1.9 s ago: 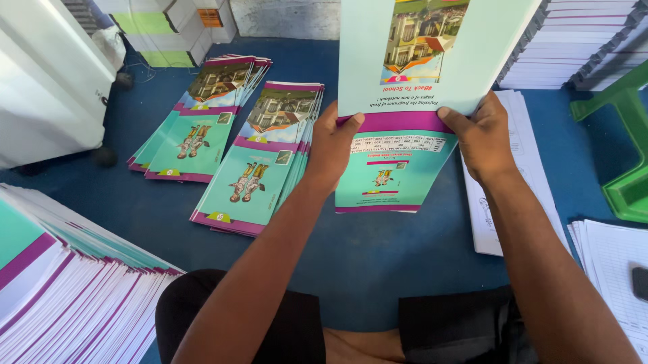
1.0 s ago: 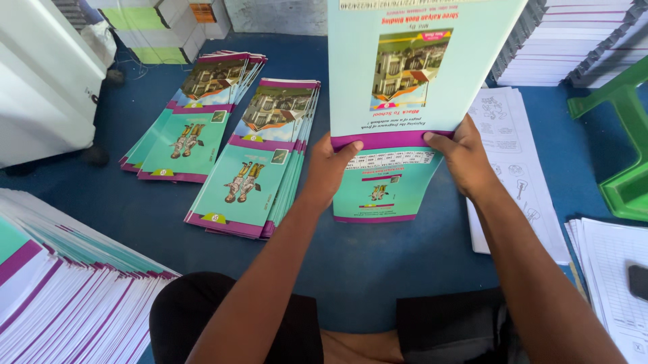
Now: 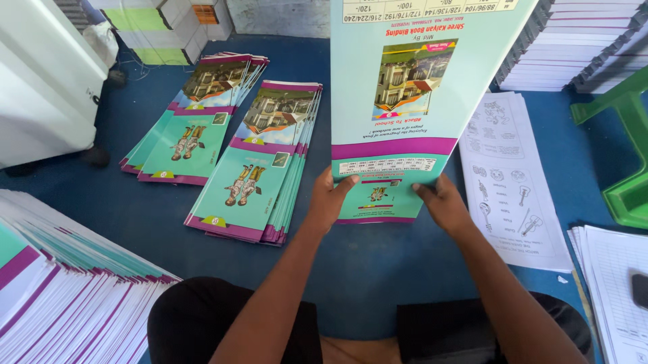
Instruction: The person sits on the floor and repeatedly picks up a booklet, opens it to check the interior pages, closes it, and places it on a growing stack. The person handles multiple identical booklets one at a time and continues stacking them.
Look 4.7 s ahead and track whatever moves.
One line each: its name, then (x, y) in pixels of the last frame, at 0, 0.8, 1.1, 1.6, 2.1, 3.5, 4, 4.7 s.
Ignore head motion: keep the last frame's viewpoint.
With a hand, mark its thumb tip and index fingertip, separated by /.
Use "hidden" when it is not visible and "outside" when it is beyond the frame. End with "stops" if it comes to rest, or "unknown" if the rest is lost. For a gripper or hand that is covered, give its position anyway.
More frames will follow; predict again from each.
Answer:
teal and purple booklet: (393, 145) (358, 105) (306, 112) (142, 108) outside outside outside outside
left hand: (356, 178)/(358, 167) (324, 148)/(329, 138) (272, 148)/(276, 135) (101, 145)/(104, 126) outside outside outside outside
right hand: (415, 186)/(417, 174) (399, 190)/(394, 170) (361, 189)/(353, 168) (217, 180)/(209, 156) outside outside outside outside

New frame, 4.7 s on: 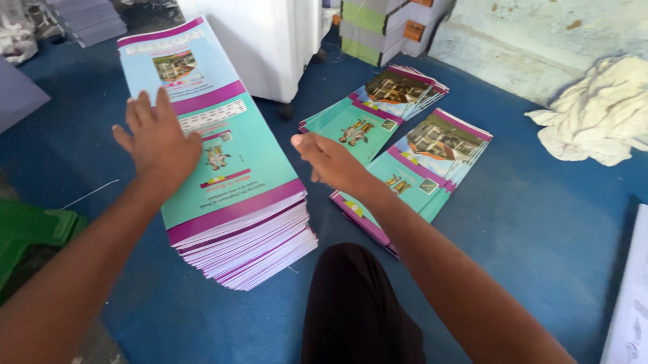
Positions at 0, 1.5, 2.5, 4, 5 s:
teal and purple booklet: (200, 105) (291, 149) hidden hidden hidden
teal and purple booklet cover: (417, 170) (417, 170) (410, 167) (528, 161) (506, 227)
left hand: (196, 135)/(157, 91) (490, 219)/(488, 218) (445, 242)/(430, 211) (542, 223)/(556, 199) (498, 262)/(494, 248)
right hand: (300, 141)/(298, 147) (572, 263)/(570, 288) (588, 323)/(596, 320) (591, 321)/(592, 321) (597, 320)/(592, 317)

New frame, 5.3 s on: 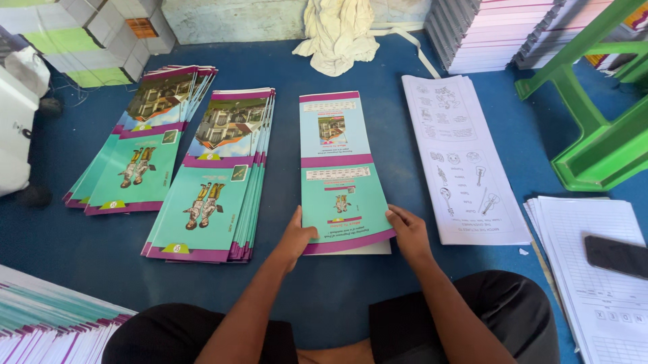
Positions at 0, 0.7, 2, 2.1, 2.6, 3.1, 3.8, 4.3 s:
teal and purple booklet cover: (337, 163) (343, 162) (319, 179) (318, 180) (320, 178) (326, 174) (324, 172) (320, 175)
folded white printed pages: (458, 152) (458, 152) (458, 152) (458, 152) (458, 152) (458, 152) (458, 150) (418, 157)
left hand: (317, 232)/(309, 206) (364, 240)/(352, 221) (271, 226)/(262, 206) (266, 230)/(256, 211) (264, 236)/(246, 220) (274, 219)/(256, 200) stops
right hand: (389, 212)/(386, 206) (387, 210)/(376, 199) (351, 257)/(366, 223) (351, 257)/(367, 221) (355, 253)/(372, 222) (405, 209)/(418, 195) (442, 200)/(449, 198) (396, 200)/(399, 203)

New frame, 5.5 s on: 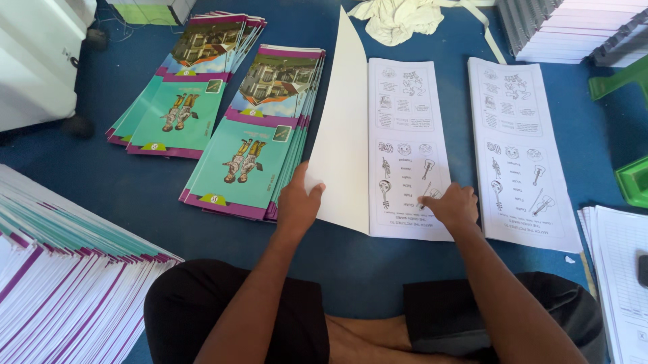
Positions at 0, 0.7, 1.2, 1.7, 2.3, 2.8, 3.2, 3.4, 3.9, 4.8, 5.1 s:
teal and purple booklet cover: (344, 142) (375, 127) (404, 124) (403, 132) (395, 131) (402, 135) (405, 127) (421, 118) (422, 126) (402, 123) (400, 106)
folded white printed pages: (407, 144) (413, 142) (415, 233) hidden hidden hidden hidden hidden hidden hidden hidden
left hand: (321, 186)/(307, 163) (366, 194)/(367, 193) (376, 208)/(377, 196) (374, 218)/(378, 205) (362, 194)/(358, 185) (365, 198)/(364, 188) (369, 201)/(361, 198) (368, 202)/(368, 201) (368, 202)/(369, 203) (368, 183)/(372, 187) (355, 136)/(361, 136)
right hand: (419, 202)/(450, 194) (438, 196)/(445, 187) (441, 191)/(441, 189) (439, 188)/(438, 193) (426, 195)/(429, 195) (432, 173)/(424, 177) (430, 149)/(434, 138) (441, 136)/(449, 120) (440, 152)/(456, 136) (426, 152)/(422, 127) (436, 145)/(433, 121)

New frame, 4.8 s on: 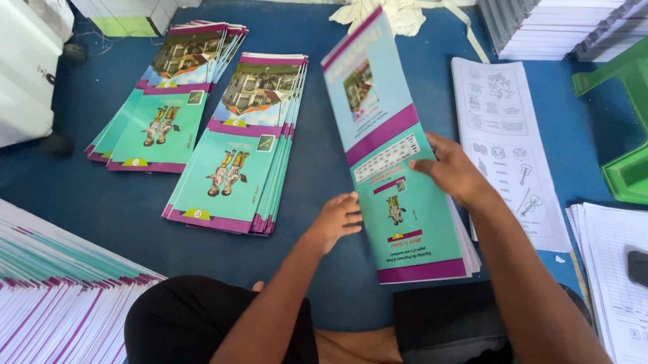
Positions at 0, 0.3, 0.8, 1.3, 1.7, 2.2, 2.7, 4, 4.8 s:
teal and purple booklet cover: (385, 136) (381, 119) (398, 110) (405, 123) (401, 132) (402, 132) (384, 120) outside outside
left hand: (354, 196)/(360, 199) (338, 150)/(345, 149) (356, 119)/(356, 105) (364, 132)/(365, 114) (362, 142)/(365, 128) (362, 149)/(364, 138) (343, 140)/(346, 129) outside outside
right hand: (409, 165)/(404, 139) (418, 159)/(415, 135) (436, 136)/(440, 118) (448, 125)/(460, 94) (441, 135)/(449, 105) (439, 138)/(447, 111) (414, 190)/(413, 174) (13, 271)/(3, 217) outside

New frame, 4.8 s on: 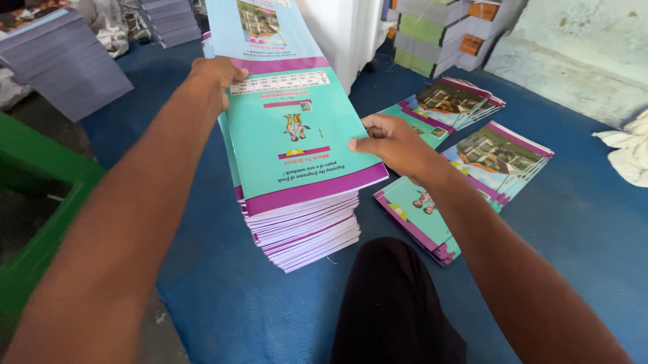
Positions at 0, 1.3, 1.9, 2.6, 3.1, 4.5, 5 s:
teal and purple booklet cover: (281, 73) (267, 98) (269, 96) (274, 91) stops
teal and purple booklet cover: (481, 182) (481, 182) (481, 182) (481, 182) (481, 182) (493, 191) (506, 198)
left hand: (243, 72)/(225, 65) (236, 100)/(231, 96) (238, 105)/(216, 81) (416, 98)/(417, 90) (528, 181)/(520, 179) (505, 268)/(489, 234) (519, 251)/(519, 242)
right hand: (353, 144)/(350, 136) (329, 154)/(328, 146) (333, 145)/(338, 136) (501, 183)/(495, 181) (592, 272)/(587, 272) outside outside

